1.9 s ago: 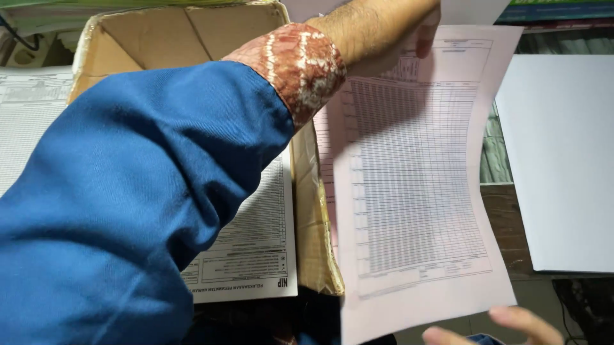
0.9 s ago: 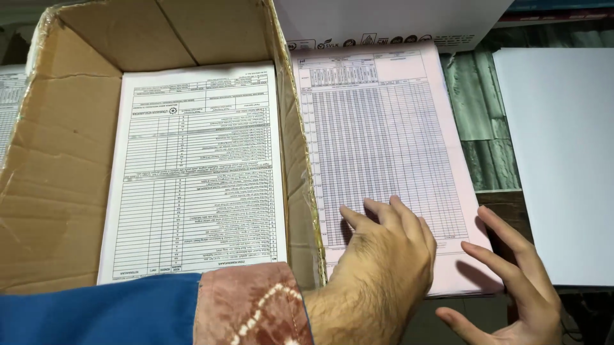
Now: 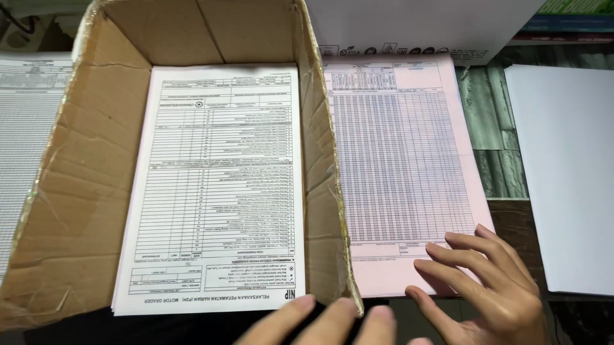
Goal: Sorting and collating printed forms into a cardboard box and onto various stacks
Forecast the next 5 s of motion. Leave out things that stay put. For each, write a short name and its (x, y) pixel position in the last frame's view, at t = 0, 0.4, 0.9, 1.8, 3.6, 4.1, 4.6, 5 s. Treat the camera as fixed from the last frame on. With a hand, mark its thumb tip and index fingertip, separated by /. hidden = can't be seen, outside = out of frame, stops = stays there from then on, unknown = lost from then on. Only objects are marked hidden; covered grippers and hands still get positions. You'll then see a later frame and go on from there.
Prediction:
white NIP checklist form: (219, 175) (219, 175) (220, 185) (221, 181) (321, 172) (211, 119) (23, 186) (2, 200)
right hand: (407, 282)/(421, 263) (349, 309)/(350, 296) (344, 312)/(359, 296) (274, 166)/(251, 166) (452, 46)/(436, 31) (420, 87)/(421, 80) outside outside

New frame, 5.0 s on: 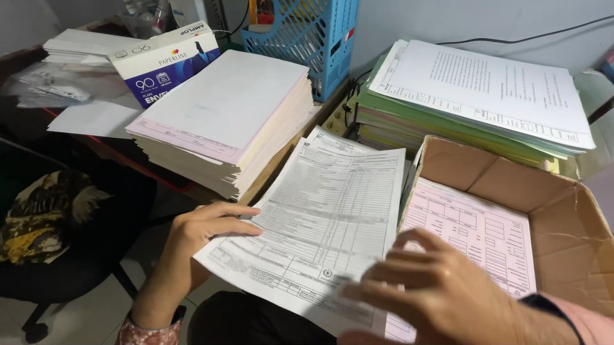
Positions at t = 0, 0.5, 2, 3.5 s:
white NIP checklist form: (319, 225) (318, 215) (326, 206) (318, 217)
left hand: (241, 233)/(262, 230) (261, 227)/(270, 217) (344, 275)/(339, 216) (263, 293)/(253, 216)
right hand: (343, 343)/(336, 298) (354, 143)/(356, 142) (356, 165)/(349, 140) (365, 273)/(320, 190)

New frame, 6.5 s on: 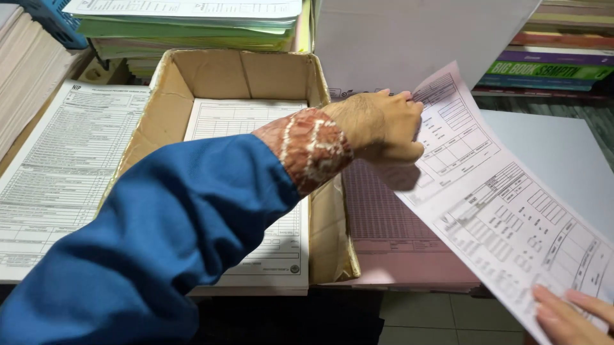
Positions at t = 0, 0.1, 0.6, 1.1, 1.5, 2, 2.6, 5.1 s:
pink docket form with small boxes: (487, 196) (488, 202) (410, 196) (396, 188) (393, 182) (390, 181) (389, 194) (389, 194)
white form with two gridded tables and round logos: (273, 235) (273, 235) (273, 235) (273, 235) (273, 235) (273, 235) (273, 235) outside
left hand: (425, 144)/(410, 131) (421, 146)/(433, 110) (405, 226)/(409, 168) (403, 279)/(415, 242) (391, 273)/(390, 231) (397, 277)/(393, 234) (382, 304)/(379, 291) outside
right hand: outside/(539, 307) outside/(478, 301) (384, 316)/(382, 277) (474, 265)/(489, 218) (442, 292)/(470, 225) (439, 286)/(461, 229) (404, 291)/(404, 261) outside

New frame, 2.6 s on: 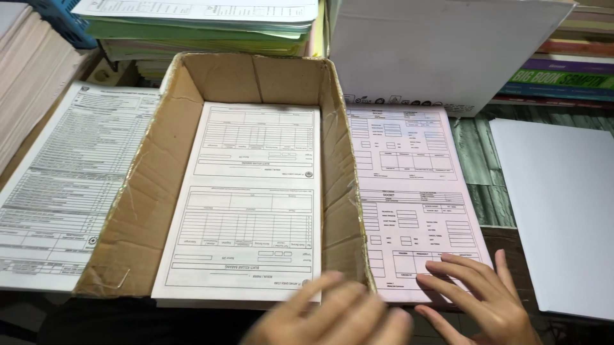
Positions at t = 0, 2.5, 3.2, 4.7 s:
white form with two gridded tables and round logos: (249, 189) (70, 180) (75, 192) (102, 180)
left hand: (404, 330)/(400, 316) outside outside outside/(2, 223)
right hand: (420, 309)/(421, 278) outside (64, 102)/(88, 94) (120, 101)/(127, 87)

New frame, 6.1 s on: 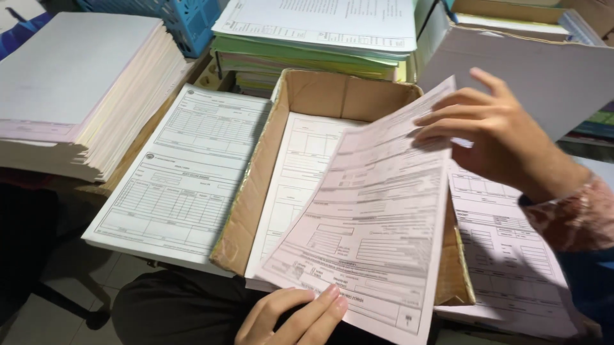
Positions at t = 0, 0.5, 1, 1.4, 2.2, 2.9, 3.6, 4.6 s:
pink form with lined sections: (374, 216) (556, 209) (569, 250) (486, 227) (475, 213) (493, 219) stops
left hand: (334, 305)/(345, 298) (440, 209)/(432, 201) (491, 169)/(502, 146) (479, 247)/(477, 195) (486, 297)/(480, 260) (357, 297)/(341, 241) (440, 275)/(452, 246) (532, 309)/(538, 298)

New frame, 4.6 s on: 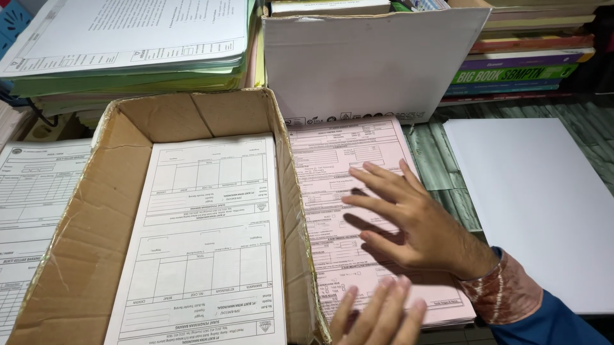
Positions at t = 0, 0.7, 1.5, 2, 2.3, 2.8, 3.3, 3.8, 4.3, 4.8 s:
white form with two wide-column tables: (206, 235) (206, 235) (206, 235) (206, 235) (206, 235) (206, 235) (193, 238) (180, 243) (170, 246) (191, 262)
left hand: (418, 311)/(419, 299) (388, 298)/(390, 289) (389, 318)/(388, 288) (389, 339)/(389, 286) (374, 327)/(378, 305) (282, 328)/(211, 280) (232, 340)/(208, 288) (173, 329)/(155, 335) (152, 342)/(166, 331) outside
right hand: (362, 237)/(342, 199) (363, 241)/(341, 198) (358, 237)/(343, 191) (360, 230)/(347, 187) (360, 230)/(346, 183) (362, 229)/(347, 183) (364, 229)/(349, 185) (298, 230)/(261, 179) (295, 225)/(230, 218) (275, 194)/(235, 197)

